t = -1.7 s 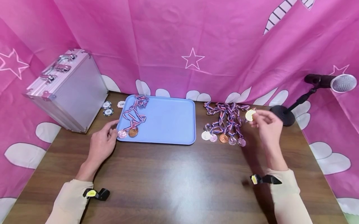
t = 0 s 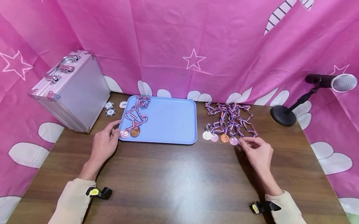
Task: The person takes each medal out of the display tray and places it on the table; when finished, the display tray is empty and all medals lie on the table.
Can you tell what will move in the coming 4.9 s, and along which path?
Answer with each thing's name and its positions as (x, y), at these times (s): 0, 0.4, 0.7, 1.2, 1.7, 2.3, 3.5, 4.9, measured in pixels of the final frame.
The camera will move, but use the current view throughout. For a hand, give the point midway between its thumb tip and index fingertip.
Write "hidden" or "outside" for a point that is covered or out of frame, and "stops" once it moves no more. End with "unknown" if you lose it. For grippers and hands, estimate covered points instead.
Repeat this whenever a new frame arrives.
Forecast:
bronze medal with striped ribbon: (135, 132) (135, 132) (135, 132) (135, 132) (135, 132) (141, 132) (179, 115) (264, 109)
right hand: (234, 138) (207, 136) (183, 133) (149, 131) (131, 133) (135, 129) (176, 109) (260, 104)

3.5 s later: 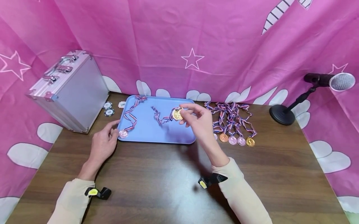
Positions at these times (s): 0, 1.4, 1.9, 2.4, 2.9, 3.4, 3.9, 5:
bronze medal with striped ribbon: (178, 114) (262, 108) (260, 140) (260, 142) stops
right hand: (175, 109) (259, 103) (254, 134) (254, 138) (251, 138) (251, 138) (223, 136) (141, 143)

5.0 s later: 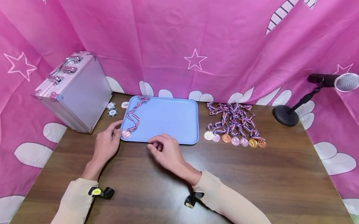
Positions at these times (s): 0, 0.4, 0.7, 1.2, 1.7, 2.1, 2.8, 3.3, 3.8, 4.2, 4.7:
silver medal with striped ribbon: (126, 134) (126, 134) (126, 134) (133, 134) (161, 134) (170, 134) (173, 136) (190, 123) (253, 102) (289, 86) (271, 128)
right hand: (143, 144) (133, 134) (128, 132) (131, 132) (158, 130) (166, 130) (168, 132) (186, 120) (249, 97) (283, 84) (266, 125)

